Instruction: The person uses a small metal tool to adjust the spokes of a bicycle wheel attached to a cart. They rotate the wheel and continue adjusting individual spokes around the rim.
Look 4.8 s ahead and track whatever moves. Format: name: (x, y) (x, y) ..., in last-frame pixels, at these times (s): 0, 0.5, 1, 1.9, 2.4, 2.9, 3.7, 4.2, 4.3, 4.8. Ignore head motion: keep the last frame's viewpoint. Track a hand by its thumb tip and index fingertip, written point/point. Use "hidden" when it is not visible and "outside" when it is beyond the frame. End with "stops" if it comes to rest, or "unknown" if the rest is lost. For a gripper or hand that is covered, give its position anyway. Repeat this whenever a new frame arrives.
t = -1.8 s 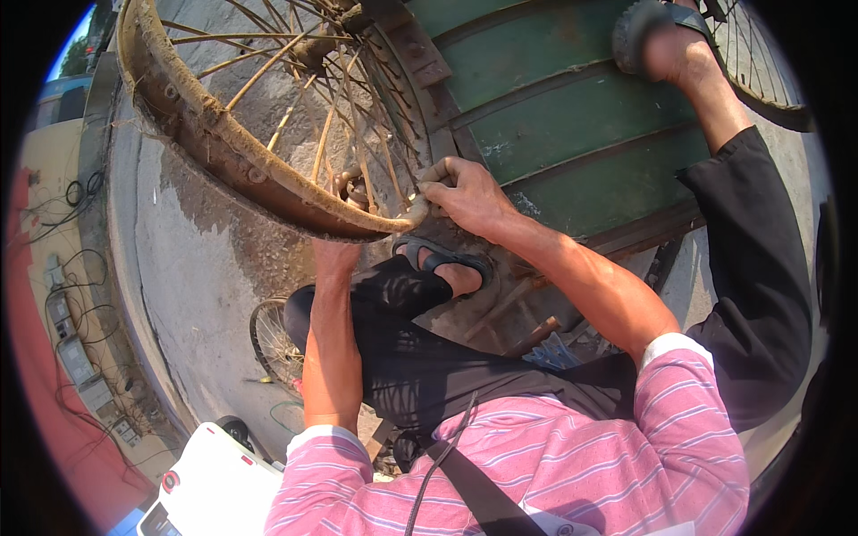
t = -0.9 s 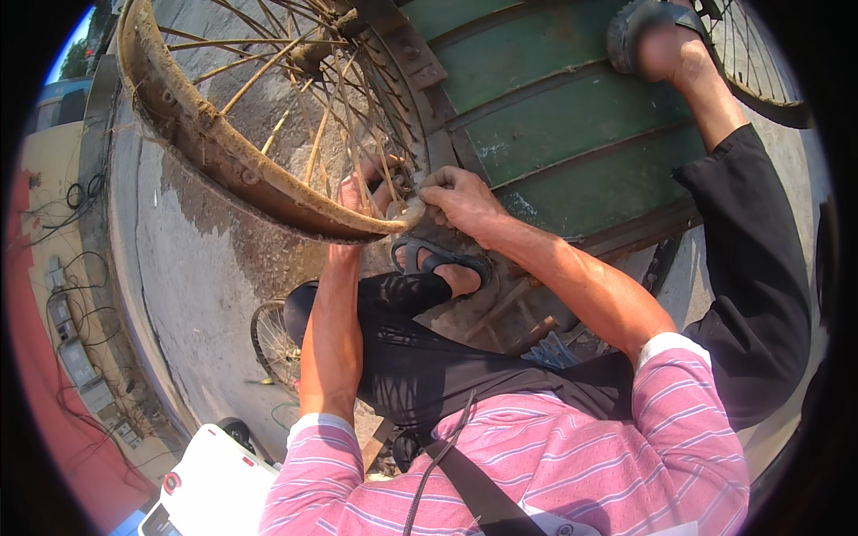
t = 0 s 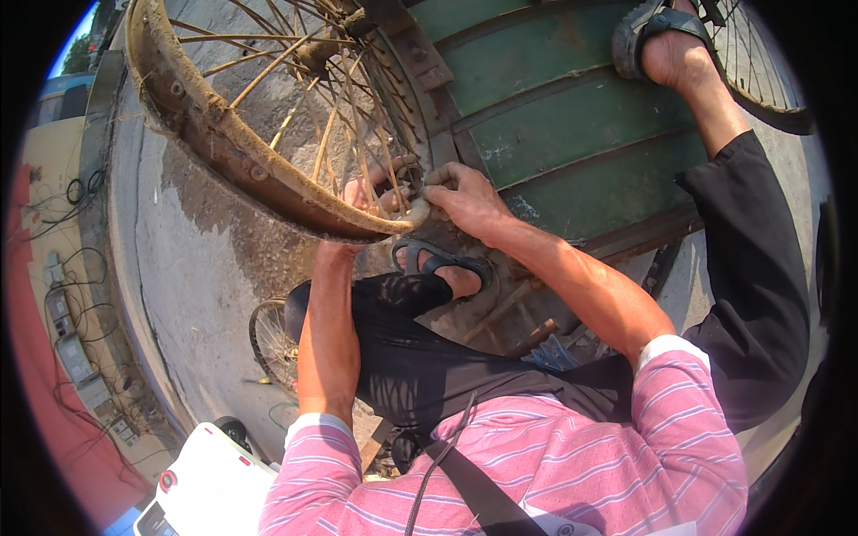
rusty spoked wheel without a tire: (292, 87) (294, 85) (316, 50) (329, 46) (339, 49) (345, 44) (341, 48) (333, 51) (334, 50) (324, 51)
left hand: (411, 193)/(408, 159) (409, 193)/(403, 181) (408, 193)/(407, 182) (381, 159)/(380, 151) (394, 136)/(396, 133) (397, 133)/(400, 131) (410, 139)/(413, 136) (388, 146)/(387, 144) (375, 147)/(373, 145) (365, 151)/(366, 145)
right hand: (427, 186)/(430, 184) (400, 180)/(409, 169) (396, 182)/(414, 174) (394, 189)/(405, 179) (400, 188)/(422, 171) (403, 180)/(429, 167) (411, 195)/(430, 184) (408, 191)/(405, 173) (402, 190)/(397, 167) (386, 190)/(386, 192)

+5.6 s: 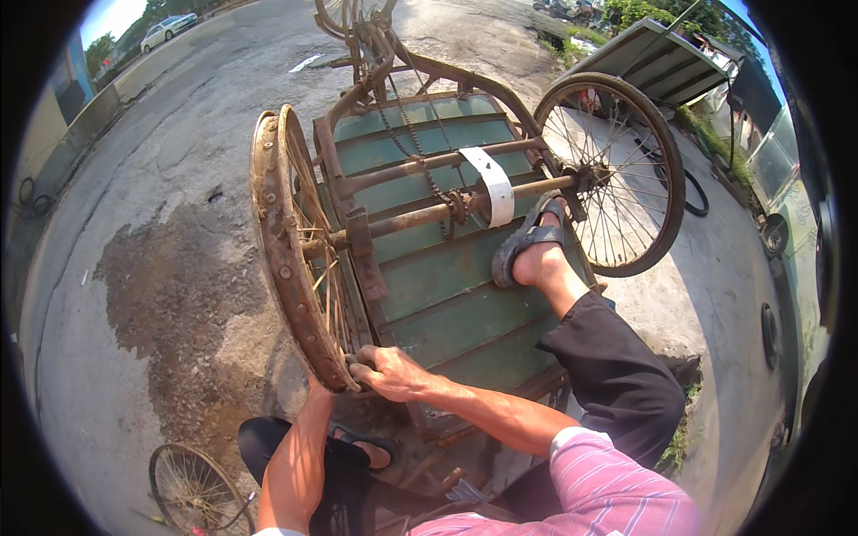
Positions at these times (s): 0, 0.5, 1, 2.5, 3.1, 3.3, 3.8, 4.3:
rusty spoked wheel without a tire: (308, 248) (306, 249) (296, 254) (281, 263) stops
left hand: (314, 335)/(326, 331) (319, 345)/(324, 340) (311, 334)/(316, 326) (330, 365)/(328, 364) (328, 363)/(325, 357) (331, 361)/(327, 358) (326, 362)/(323, 355) (330, 358)/(327, 361)

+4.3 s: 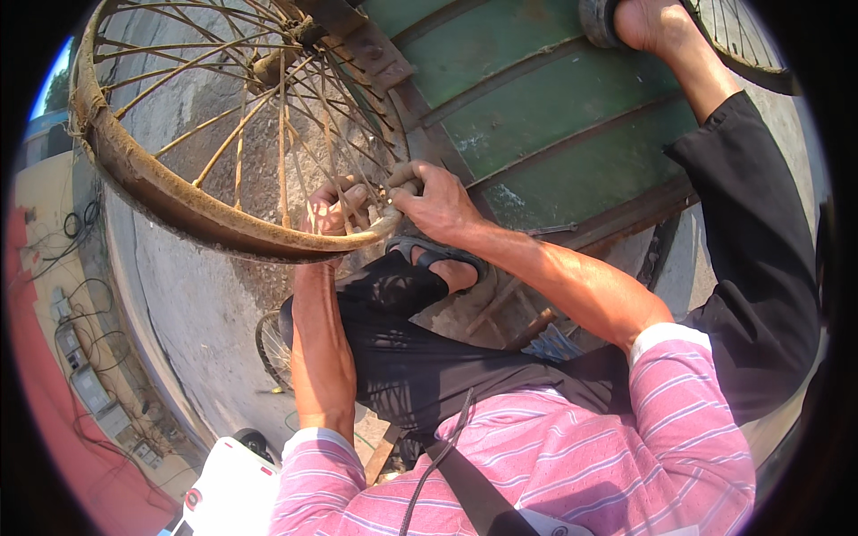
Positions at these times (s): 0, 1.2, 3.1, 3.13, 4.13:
left hand: (359, 185)/(363, 186) (382, 183)/(359, 185) (342, 202)/(353, 171) (350, 200)/(355, 170) (351, 202)/(348, 182)
right hand: (395, 195)/(399, 186) (397, 192)/(399, 186) (377, 198)/(383, 191) (377, 199)/(382, 193) (403, 189)/(413, 187)

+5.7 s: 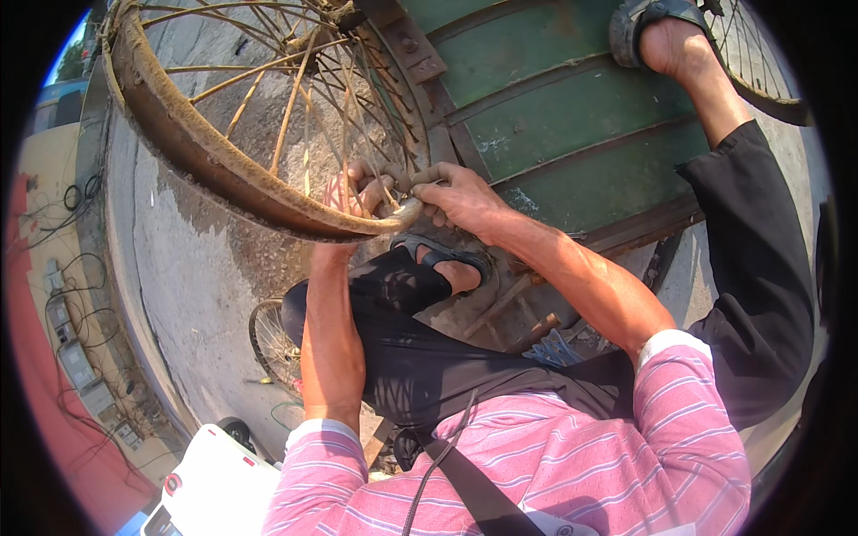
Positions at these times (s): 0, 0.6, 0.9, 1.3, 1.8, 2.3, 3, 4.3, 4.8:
small metal spoke wrench: (399, 194) (395, 189) (390, 183) (396, 183) (397, 175) (389, 181) (385, 183) (402, 177) (388, 184)
left hand: (385, 180)/(384, 181) (392, 190)/(390, 171) (386, 182)/(386, 185) (364, 149)/(378, 141) (333, 121)/(381, 123) (318, 121)/(370, 118) (323, 122)/(351, 104) (326, 127)/(366, 122) (323, 117)/(380, 108)
right hand: (415, 190)/(419, 190) (419, 188)/(420, 185) (403, 172)/(410, 171) (398, 182)/(419, 181) (401, 183)/(419, 181) (395, 192)/(409, 186) (387, 196)/(388, 177) (408, 178)/(416, 180) (380, 185)/(409, 190)

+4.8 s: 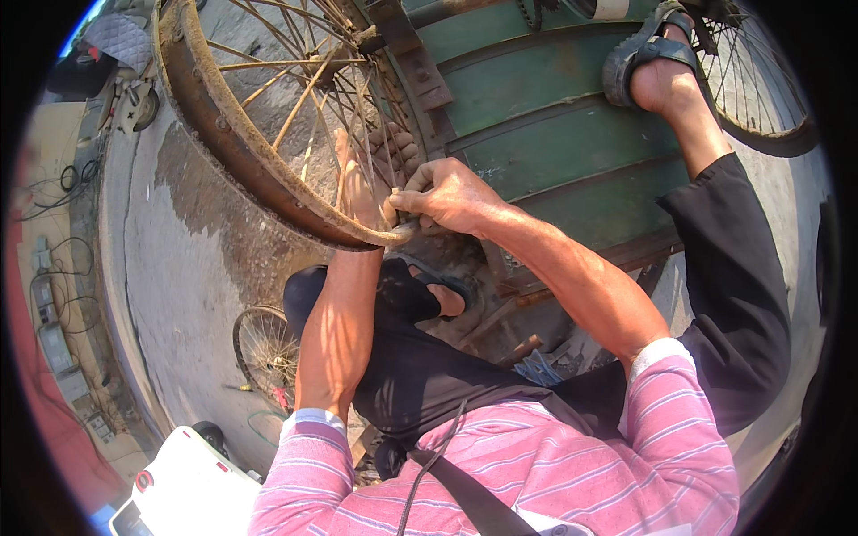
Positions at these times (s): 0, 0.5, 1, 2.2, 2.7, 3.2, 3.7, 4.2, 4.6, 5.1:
small metal spoke wrench: (393, 201) (395, 197) (390, 192) (394, 201) (394, 210) (415, 209) (404, 211) stops
left hand: (336, 132)/(390, 130) (329, 131)/(380, 129) (333, 137)/(376, 134) (378, 186)/(376, 175) (394, 218)/(379, 190) (376, 198)/(370, 184) (391, 195)/(384, 180) (386, 194)/(380, 182) (392, 197)/(380, 187) (397, 195)/(384, 184)
right hand: (386, 201)/(411, 208) (398, 196)/(398, 198) (384, 205)/(396, 201) (403, 212)/(409, 199) (407, 214)/(407, 202) (424, 201)/(436, 202) (416, 204)/(424, 203) stops

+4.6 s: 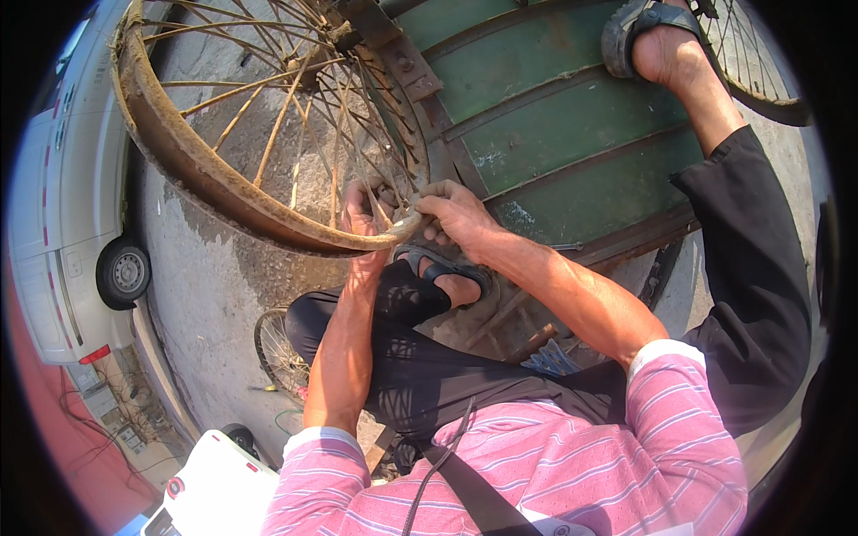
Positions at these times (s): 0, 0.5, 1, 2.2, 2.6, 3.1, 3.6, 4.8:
rusty spoked wheel without a tire: (279, 94) (281, 93) (280, 94) (307, 76) (323, 67) (335, 62) (321, 70) (328, 59)
left hand: (391, 192)/(379, 183) (395, 191)/(381, 181) (379, 185)/(381, 180) (389, 194)/(392, 179) (410, 196)/(402, 186) (409, 205)/(409, 187) (409, 196)/(405, 192) (362, 143)/(379, 130)
right hand: (417, 201)/(422, 198) (419, 201)/(423, 198) (418, 202)/(422, 197) (418, 202)/(420, 200) (427, 198)/(428, 198) (424, 190)/(431, 183) (411, 203)/(420, 193) (405, 195)/(412, 189)

